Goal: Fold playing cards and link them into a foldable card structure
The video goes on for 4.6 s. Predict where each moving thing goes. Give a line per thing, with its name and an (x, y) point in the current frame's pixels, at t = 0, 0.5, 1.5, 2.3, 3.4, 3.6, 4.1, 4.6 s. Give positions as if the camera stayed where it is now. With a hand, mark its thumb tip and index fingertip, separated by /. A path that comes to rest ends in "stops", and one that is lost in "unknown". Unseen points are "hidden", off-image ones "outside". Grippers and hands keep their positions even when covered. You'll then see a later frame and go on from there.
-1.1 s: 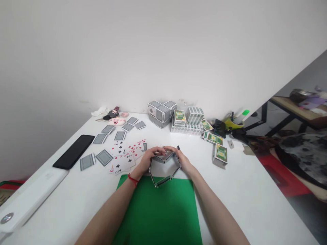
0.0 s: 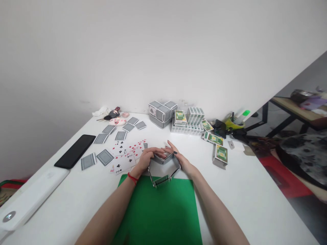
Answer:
left hand: (154, 158)/(164, 154) (154, 157)/(161, 156) (154, 157)/(161, 153) (161, 164)/(169, 154) (159, 165)/(159, 165) (157, 164)/(165, 160) (154, 158)/(165, 162) (159, 159)/(164, 165)
right hand: (174, 152)/(167, 142) (173, 160)/(173, 152) (174, 155)/(172, 154) (173, 154)/(171, 155) (173, 154)/(171, 156) (173, 154)/(171, 156) (172, 153)/(170, 155) (180, 153)/(175, 151)

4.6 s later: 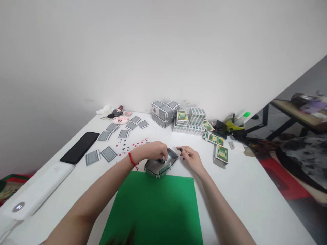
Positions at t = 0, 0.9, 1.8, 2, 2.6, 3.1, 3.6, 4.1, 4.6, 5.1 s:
linked ring of folded cards: (161, 163) (162, 159) stops
left hand: (161, 157)/(166, 162) (161, 154)/(165, 161) (162, 155)/(164, 160) (163, 155)/(166, 160) (162, 155)/(165, 159) (161, 154)/(165, 159) (156, 148)/(161, 148) (157, 174)/(156, 174) (158, 173)/(160, 170) (141, 162)/(143, 150)
right hand: (182, 151)/(177, 149) (179, 174)/(172, 168) (166, 175)/(162, 167) (165, 175)/(164, 172) (166, 177)/(161, 169) (169, 168)/(167, 157) (171, 163)/(169, 161) (167, 168)/(167, 168) (168, 170)/(168, 159) (187, 157)/(185, 148)

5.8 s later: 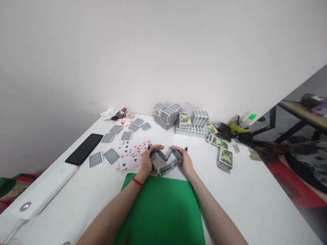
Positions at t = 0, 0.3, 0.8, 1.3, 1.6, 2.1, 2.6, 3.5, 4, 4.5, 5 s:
linked ring of folded cards: (167, 161) (166, 162) (166, 163) (166, 164) (167, 165) (167, 168) (176, 152) (174, 155) (177, 157) (177, 158) (178, 155)
folded gray-backed card: (127, 135) (127, 135) (127, 135) (127, 135) (127, 135) (127, 135) (127, 135) (144, 142) (148, 154) stops
left hand: (150, 149)/(160, 147) (150, 148)/(162, 148) (152, 147)/(162, 151) (154, 149)/(162, 154) (156, 150)/(162, 155) (157, 153)/(166, 160) (148, 156)/(142, 144) (144, 147)/(141, 134) (168, 172)/(171, 160) (167, 170)/(163, 169) (150, 160)/(148, 147)
right hand: (184, 150)/(173, 147) (183, 149)/(173, 149) (183, 151)/(172, 150) (181, 150)/(172, 154) (181, 150)/(171, 155) (180, 152)/(169, 157) (196, 147)/(190, 142) (194, 145)/(184, 143) (181, 165)/(181, 150) (182, 167)/(183, 161) (186, 166)/(193, 146)

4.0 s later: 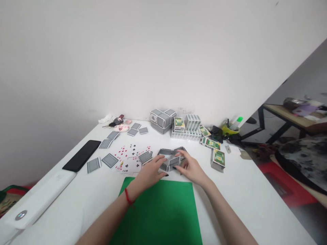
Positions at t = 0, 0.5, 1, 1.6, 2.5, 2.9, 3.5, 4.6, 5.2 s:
folded gray-backed card: (145, 157) (145, 157) (146, 157) (166, 171) (175, 168) (173, 168) (172, 168) hidden hidden
gray-backed playing card: hidden hidden hidden hidden hidden hidden (141, 158) (164, 166) (168, 169)
left hand: (165, 174)/(167, 163) (164, 172)/(160, 171) (148, 164)/(145, 152) (166, 184)/(172, 161) (160, 157)/(162, 158) (134, 174)/(134, 159) (139, 150)/(142, 152) (161, 180)/(166, 177) (155, 162)/(157, 164)
right hand: (177, 167)/(177, 152) (178, 168)/(179, 163) (182, 167)/(188, 148) (169, 173)/(169, 172) (181, 169)/(177, 166) (179, 171)/(175, 164) (178, 168)/(177, 165) (172, 168)/(169, 174) (172, 173)/(169, 172)

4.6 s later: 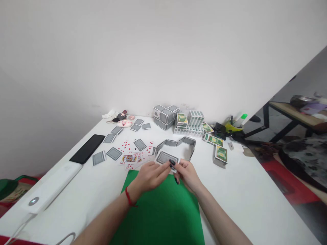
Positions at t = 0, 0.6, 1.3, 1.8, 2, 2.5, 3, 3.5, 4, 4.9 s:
gray-backed playing card: (167, 159) (170, 163) (170, 162) (167, 164) (169, 162) (166, 163) (165, 162) (164, 165) (168, 167) (178, 165)
left hand: (164, 172)/(169, 170) (158, 156)/(160, 158) (158, 155)/(159, 157) (158, 155)/(160, 157) (158, 154)/(159, 157) (159, 155)/(160, 158) (156, 143)/(159, 136) (158, 146)/(161, 139) (162, 164)/(162, 161) (162, 154)/(161, 155)
right hand: (174, 162)/(171, 168) (175, 167)/(171, 166) (174, 167)/(170, 164) (172, 168)/(168, 166) (173, 167)/(169, 164) (172, 168)/(167, 166) (171, 168)/(166, 170) (166, 170)/(165, 164) (174, 170)/(171, 165) (181, 164)/(178, 161)

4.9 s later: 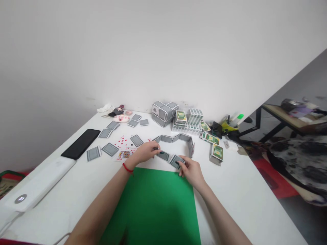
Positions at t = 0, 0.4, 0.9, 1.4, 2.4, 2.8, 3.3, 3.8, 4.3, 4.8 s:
gray-backed playing card: (176, 162) (174, 162) (175, 163) (173, 162) (167, 161) (167, 162) (166, 158) stops
left hand: (160, 151)/(159, 152) (160, 151)/(160, 152) (160, 151)/(159, 152) (161, 152)/(160, 152) (158, 154)/(161, 155) (163, 159)/(163, 159) (162, 155)/(161, 156) stops
right hand: (179, 161)/(176, 158) (176, 163)/(172, 160) (178, 163)/(175, 162) (175, 163)/(173, 161) (170, 165)/(169, 157) (192, 164)/(184, 160) (179, 159)/(176, 159) (177, 159)/(176, 158) (178, 162)/(173, 151) (178, 162)/(173, 151)

